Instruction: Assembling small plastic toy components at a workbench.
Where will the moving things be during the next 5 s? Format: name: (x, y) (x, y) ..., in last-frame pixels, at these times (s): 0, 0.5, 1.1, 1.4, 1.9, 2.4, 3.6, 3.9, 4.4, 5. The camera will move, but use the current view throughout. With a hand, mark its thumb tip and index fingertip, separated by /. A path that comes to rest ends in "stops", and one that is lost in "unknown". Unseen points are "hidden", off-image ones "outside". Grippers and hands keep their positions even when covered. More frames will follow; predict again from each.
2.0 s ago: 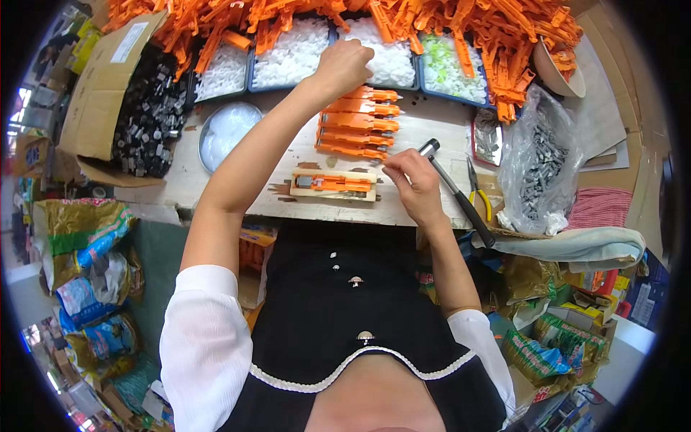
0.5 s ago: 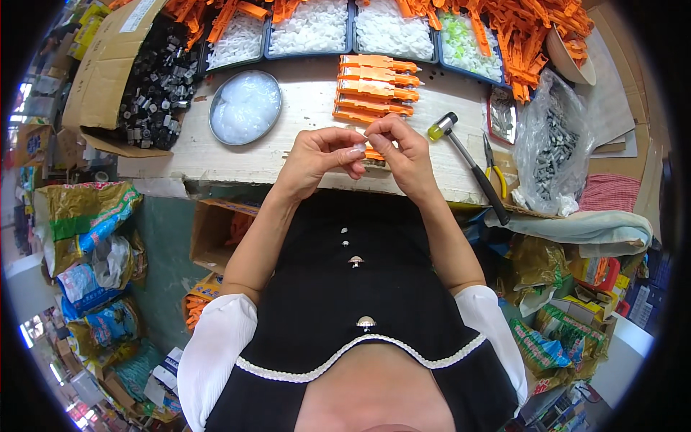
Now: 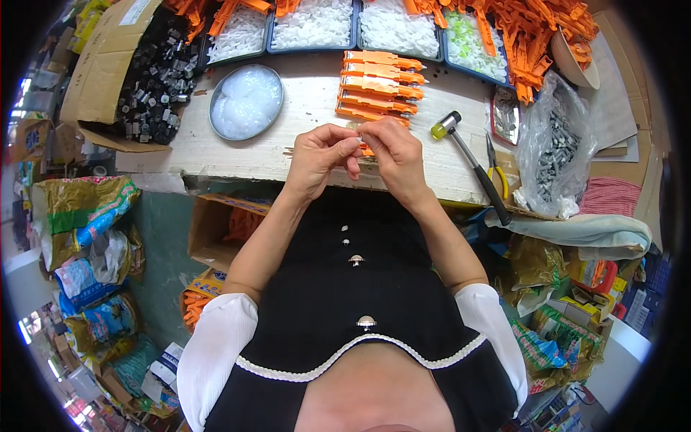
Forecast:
small light green plastic piece: hidden hidden hidden hidden hidden hidden (403, 135) (398, 133) (384, 138) hidden
left hand: (354, 141)/(358, 138) (343, 133)/(342, 128) (344, 156)/(346, 141) (342, 150)/(342, 143) (450, 60)/(451, 53) (453, 54)/(455, 49) (405, 143)/(407, 130) (401, 141)/(399, 130) (377, 142)/(379, 136) (342, 146)/(341, 138)
right hand: (365, 137)/(365, 134) (367, 146)/(369, 141) (368, 150)/(366, 142) (405, 142)/(405, 135) (501, 128)/(502, 124) (502, 120)/(499, 116) (410, 126)/(412, 127) (406, 128)/(404, 130) (396, 138)/(396, 132) (374, 151)/(374, 145)

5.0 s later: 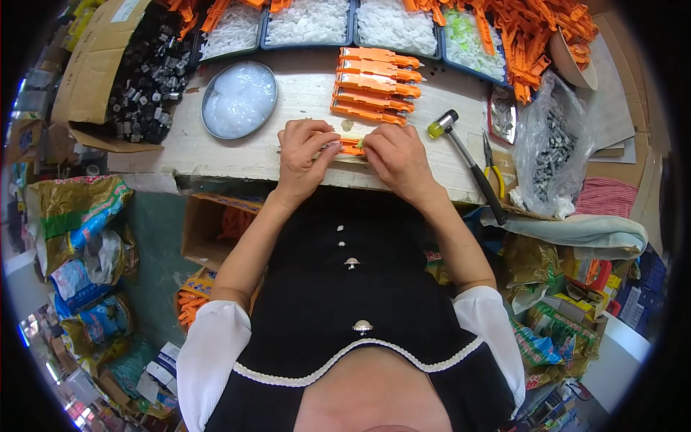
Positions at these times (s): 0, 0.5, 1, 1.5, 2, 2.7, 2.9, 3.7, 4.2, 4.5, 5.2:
thin white plastic rod: hidden hidden hidden hidden hidden hidden (236, 19) (225, 133) (234, 126) (264, 117) (348, 129)
left hand: (336, 145)/(336, 137) (340, 153)/(339, 147) (342, 153)/(341, 146) (348, 152)/(350, 144) (301, 86)/(300, 72) (243, 24)/(241, 24) (238, 23)/(236, 21) (227, 137)/(227, 129) (233, 132)/(233, 126) (259, 122)/(259, 114) (339, 137)/(341, 127)
right hand: (369, 150)/(369, 144) (355, 151)/(357, 148) (372, 139)/(370, 136) (559, 144)/(561, 140) (537, 163)/(545, 156) (535, 165)/(538, 163) (534, 160)/(537, 158) (536, 163)/(537, 159) (545, 165)/(546, 164) (537, 136)/(534, 133) (390, 129)/(389, 117)

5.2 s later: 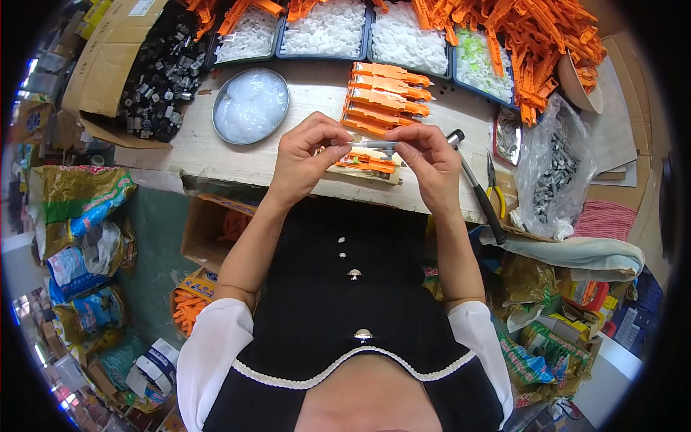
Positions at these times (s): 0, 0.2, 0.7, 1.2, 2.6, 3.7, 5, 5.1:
orange plastic toy cover half: hidden hidden hidden hidden hidden (416, 115) (360, 161) (360, 161)
thin white plastic rod: (357, 144) (359, 144) (365, 156) (358, 163) hidden hidden hidden hidden
small gray plastic plunger: (382, 145) (380, 145) (380, 157) (390, 166) (387, 166) (387, 166) hidden hidden
left hand: (348, 150)/(350, 141) (350, 149)/(352, 141) (356, 161)/(363, 155) (349, 164)/(355, 148) (352, 167)/(351, 164) (371, 160)/(368, 128) (325, 165)/(345, 158) (319, 163)/(349, 158)
right hand: (398, 146)/(398, 134) (396, 147)/(393, 137) (392, 160)/(387, 149) (402, 169)/(399, 164) (401, 151)/(407, 150) (405, 127)/(405, 103) (460, 168)/(465, 155) (454, 171)/(459, 158)

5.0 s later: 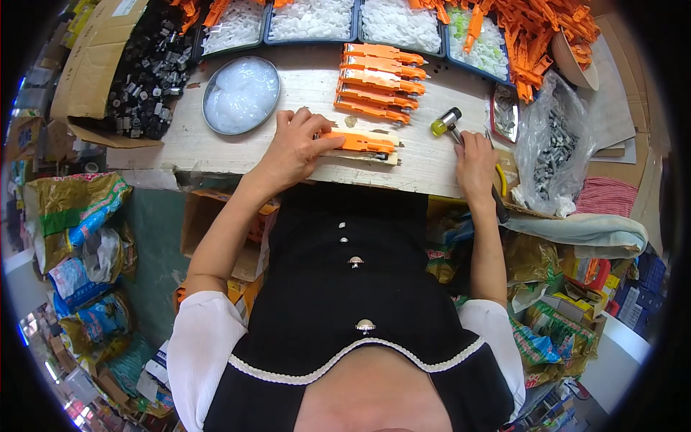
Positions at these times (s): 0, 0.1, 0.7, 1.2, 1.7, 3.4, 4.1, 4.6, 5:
small mallet with yellow tip and black handle: (475, 164) (475, 166) (435, 171) (435, 178) (405, 148) (472, 169) stops
orange plastic toy housing half: (357, 148) (357, 148) (357, 148) (357, 148) (357, 148) (395, 63) (391, 54) stops
orange plastic toy cover half: (357, 143) (357, 142) (353, 141) (353, 141) (353, 141) (396, 57) (391, 51) stops
orange plastic toy housing half: hidden hidden hidden hidden hidden hidden hidden (448, 61) (362, 139)
left hand: (320, 150)/(341, 141) (315, 148)/(345, 141) (310, 147)/(354, 145) (325, 142)/(344, 133) (320, 144)/(340, 112) (383, 59)/(396, 52) (316, 60)/(313, 39) (177, 112)/(167, 109) (188, 120)/(180, 118)
right hand: (458, 147)/(463, 134) (453, 150)/(457, 137) (403, 157)/(410, 154) (401, 161)/(407, 156) (371, 129)/(381, 128) (464, 103)/(467, 90) outside (427, 62)/(435, 54) (363, 157)/(352, 131)

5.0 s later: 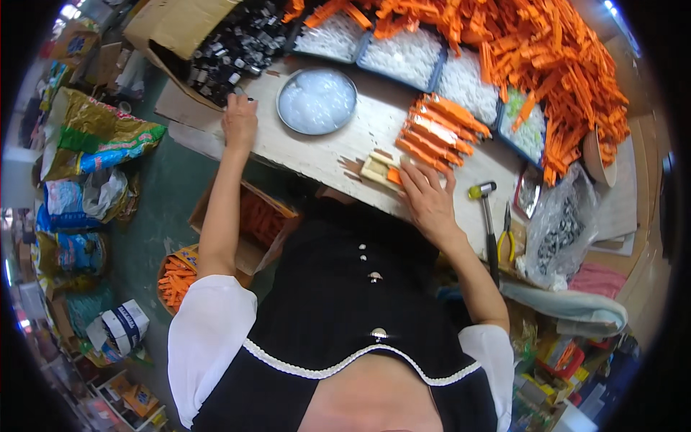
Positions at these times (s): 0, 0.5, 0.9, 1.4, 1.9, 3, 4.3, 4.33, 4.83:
small black and silver block: (247, 99) (287, 115) (328, 133) (386, 162) (384, 175) (385, 166) stops
left hand: (254, 103)/(247, 98) (303, 120)/(305, 115) (382, 164)/(377, 160) (373, 157)/(371, 156) (374, 167)/(372, 166) (390, 55)/(387, 53) (411, 165)/(416, 156) (410, 165)/(416, 156) unknown
right hand: (404, 194)/(404, 169) (376, 190)/(381, 159) (403, 184)/(407, 172) (402, 178)/(406, 169) (402, 184)/(404, 177) (525, 198)/(524, 197) (434, 173)/(433, 169) (433, 172)/(432, 168) (427, 169)/(427, 166)

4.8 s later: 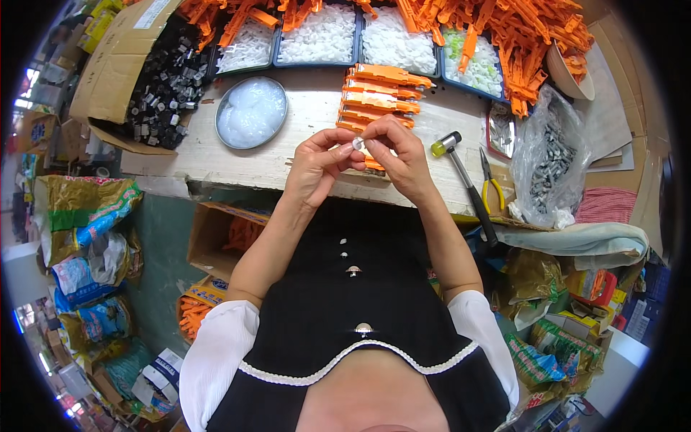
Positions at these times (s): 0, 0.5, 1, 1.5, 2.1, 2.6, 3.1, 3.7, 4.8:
right hand: (369, 143)/(368, 139) (364, 143)/(361, 138) (355, 149)/(358, 146) (346, 156)/(346, 151) (389, 145)/(392, 140) (387, 163)/(386, 155) (362, 157)/(358, 149) (401, 153)/(404, 148) (372, 142)/(374, 147)

